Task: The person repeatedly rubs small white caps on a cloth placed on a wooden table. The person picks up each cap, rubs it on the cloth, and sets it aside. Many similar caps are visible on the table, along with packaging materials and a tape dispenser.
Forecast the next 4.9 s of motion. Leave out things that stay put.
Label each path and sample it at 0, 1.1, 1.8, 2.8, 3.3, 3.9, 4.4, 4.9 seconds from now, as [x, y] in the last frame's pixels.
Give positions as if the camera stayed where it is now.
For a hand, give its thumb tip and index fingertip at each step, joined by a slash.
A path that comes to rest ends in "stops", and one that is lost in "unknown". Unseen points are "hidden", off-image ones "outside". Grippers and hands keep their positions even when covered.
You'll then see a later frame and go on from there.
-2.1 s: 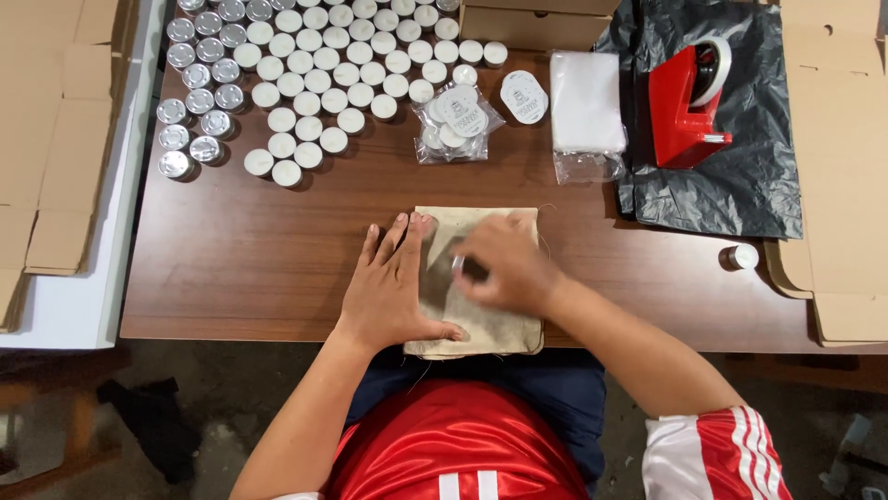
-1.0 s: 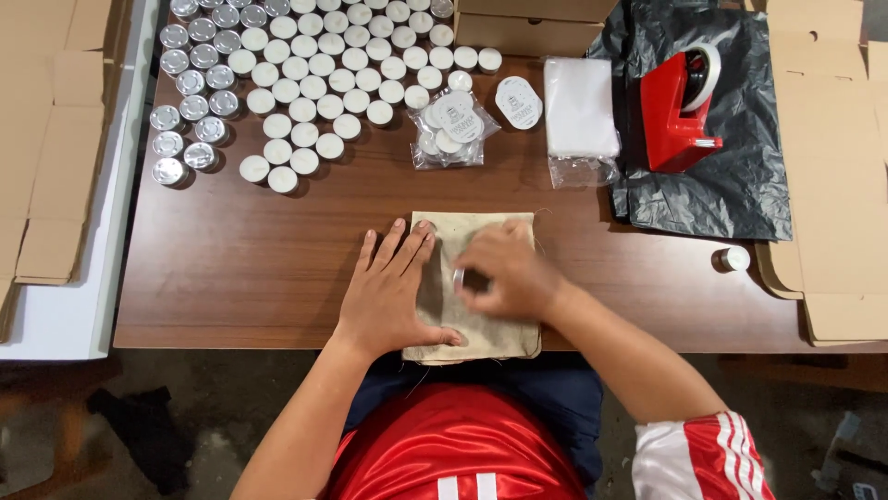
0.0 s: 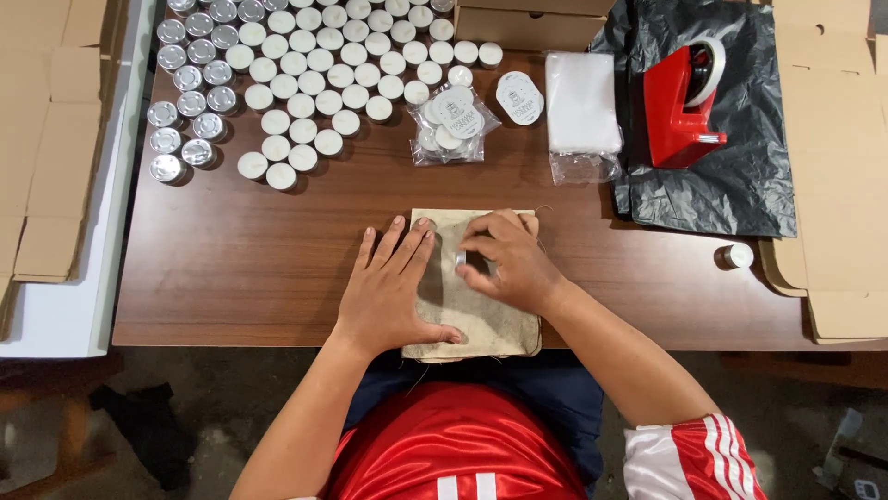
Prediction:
right hand: [458, 268]/[463, 249] [458, 264]/[462, 236] [461, 258]/[465, 232] [458, 259]/[461, 236] [457, 265]/[463, 241] [462, 248]/[459, 235] [464, 255]/[465, 227] [460, 260]/[464, 238]

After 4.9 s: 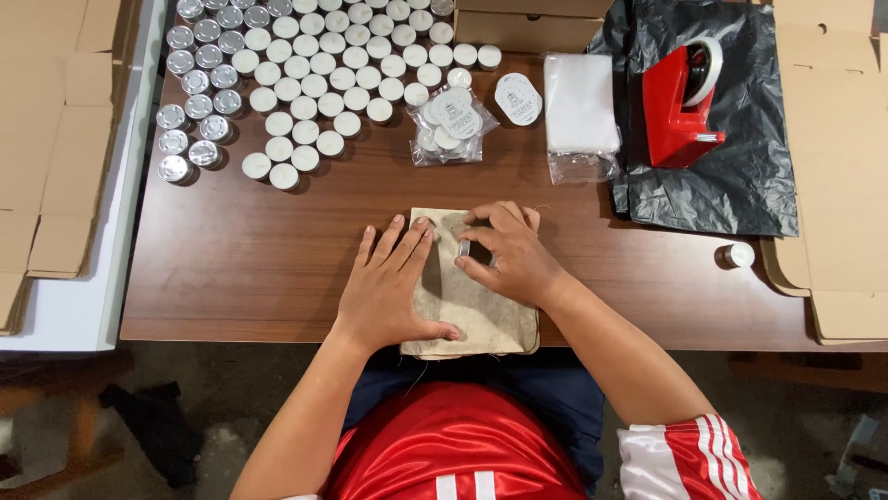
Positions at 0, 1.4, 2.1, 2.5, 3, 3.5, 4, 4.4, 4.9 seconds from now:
small white cap with silver rim: [466, 249] [472, 235] [474, 240] [469, 243] [471, 241] [470, 245] [450, 242] [459, 264] [465, 309]
right hand: [459, 259]/[464, 237] [465, 243]/[466, 228] [464, 240]/[469, 230] [458, 256]/[470, 234] [459, 255]/[470, 233] [458, 263]/[468, 232] [461, 268]/[465, 238] [456, 285]/[458, 252] [464, 316]/[474, 287]

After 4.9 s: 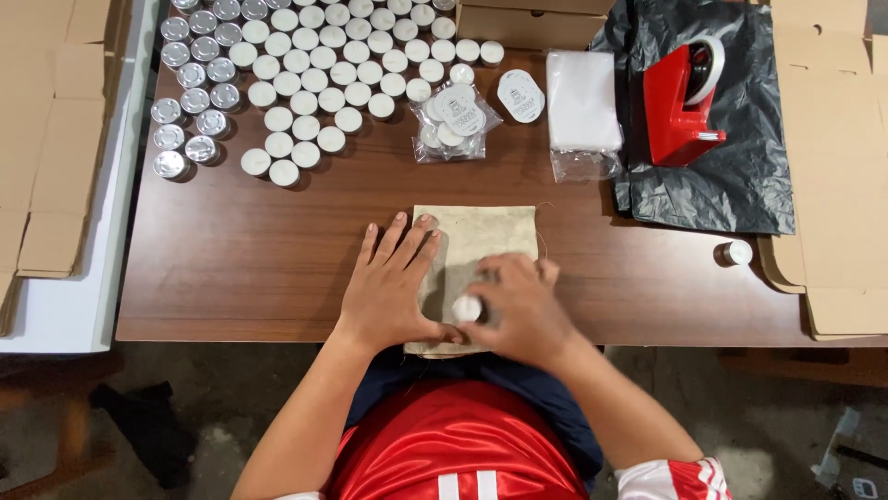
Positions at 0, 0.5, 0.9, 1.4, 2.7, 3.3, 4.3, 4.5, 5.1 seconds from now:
small white cap with silver rim: [468, 308] [495, 268] [498, 252] [521, 243] [477, 308] [487, 281] [479, 277] stops
right hand: [467, 314]/[477, 286] [485, 284]/[499, 259] [487, 267]/[500, 243] [502, 262]/[519, 240] [473, 314]/[484, 285] [486, 304]/[479, 261] [476, 295]/[481, 255] [470, 296]/[478, 251] [469, 297]/[474, 249]

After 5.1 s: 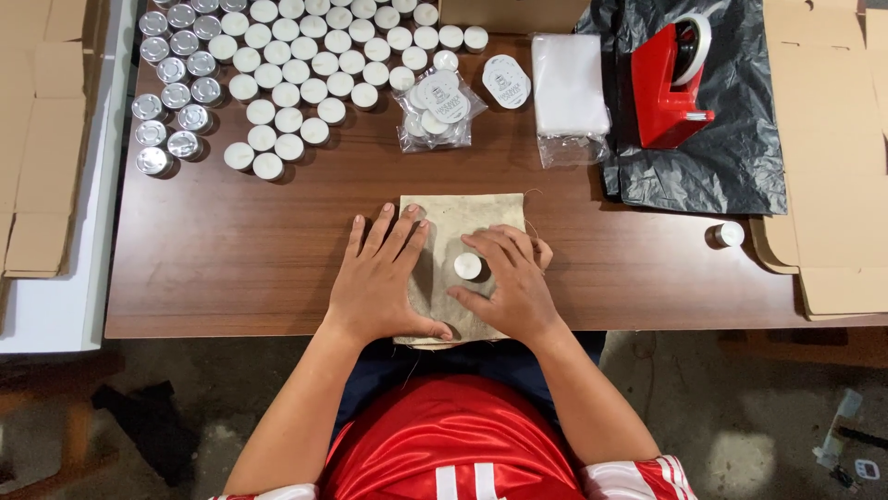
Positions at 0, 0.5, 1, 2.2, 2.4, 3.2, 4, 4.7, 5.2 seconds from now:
small white cap with silver rim: [468, 265] [468, 266] [468, 265] [457, 290] [487, 249] [445, 289] [471, 256] [478, 256] [472, 272]
right hand: [458, 285]/[462, 237] [468, 284]/[459, 240] [461, 286]/[465, 240] [453, 300]/[450, 264] [472, 273]/[473, 241] [438, 294]/[446, 268] [459, 270]/[462, 242] [464, 270]/[469, 246] [466, 288]/[454, 263]

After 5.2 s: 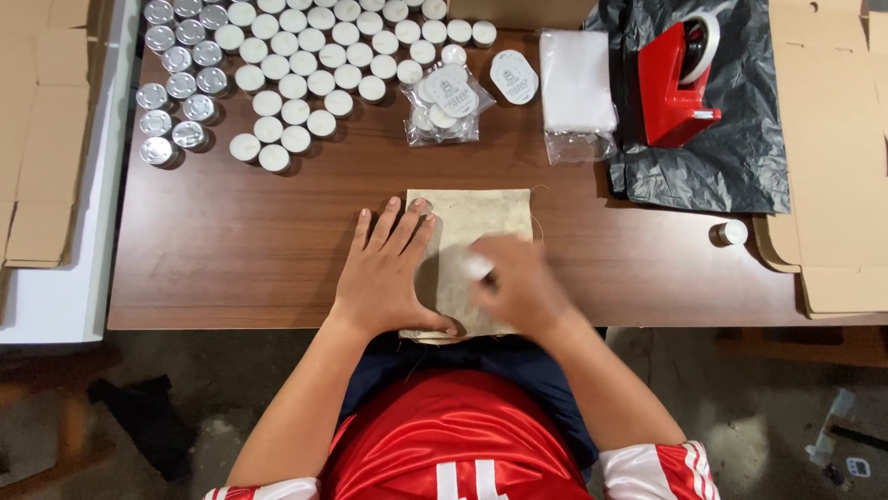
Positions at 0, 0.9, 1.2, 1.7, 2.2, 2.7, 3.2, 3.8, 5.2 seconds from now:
small white cap with silver rim: [476, 267] [466, 279] [450, 293] [502, 237] [458, 276] [471, 254] stops
right hand: [470, 283]/[458, 258] [461, 288]/[455, 261] [447, 298]/[446, 275] [490, 257]/[489, 233] [457, 288]/[451, 263] [465, 266]/[467, 247] [461, 258]/[467, 232] [454, 266]/[464, 237] [460, 260]/[470, 241]

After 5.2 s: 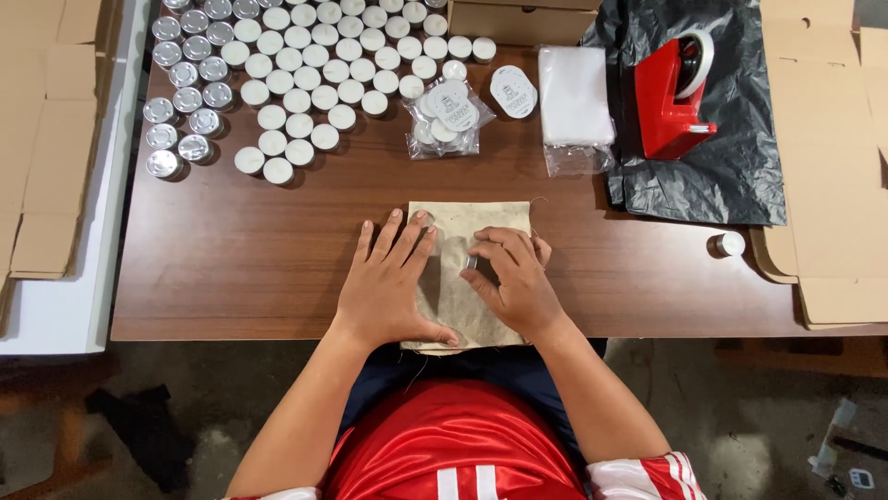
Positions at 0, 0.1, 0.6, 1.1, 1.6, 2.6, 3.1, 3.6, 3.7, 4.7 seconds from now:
small white cap with silver rim: [472, 262] [470, 260] [469, 264] [487, 260] [700, 243] [707, 234] [709, 252] [751, 309] stops
small white cap with silver rim: [325, 136] [325, 136] [325, 136] [325, 136] [325, 136] [325, 136] [325, 136] [325, 136] [325, 136] [463, 277]
left hand: [460, 349]/[433, 232] [461, 348]/[434, 231] [462, 348]/[434, 231] [460, 346]/[436, 230] [464, 345]/[441, 230] [469, 346]/[440, 231] [468, 350]/[449, 235] [492, 369]/[484, 252] [493, 370]/[483, 262] [457, 361]/[433, 249]
right hand: [462, 271]/[471, 253] [458, 278]/[471, 251] [459, 276]/[467, 246] [474, 277]/[481, 247] [677, 248]/[701, 226] [677, 253]/[700, 229] [683, 267]/[705, 248] [493, 237]/[494, 199] [440, 199]/[431, 164] [459, 289]/[453, 258]

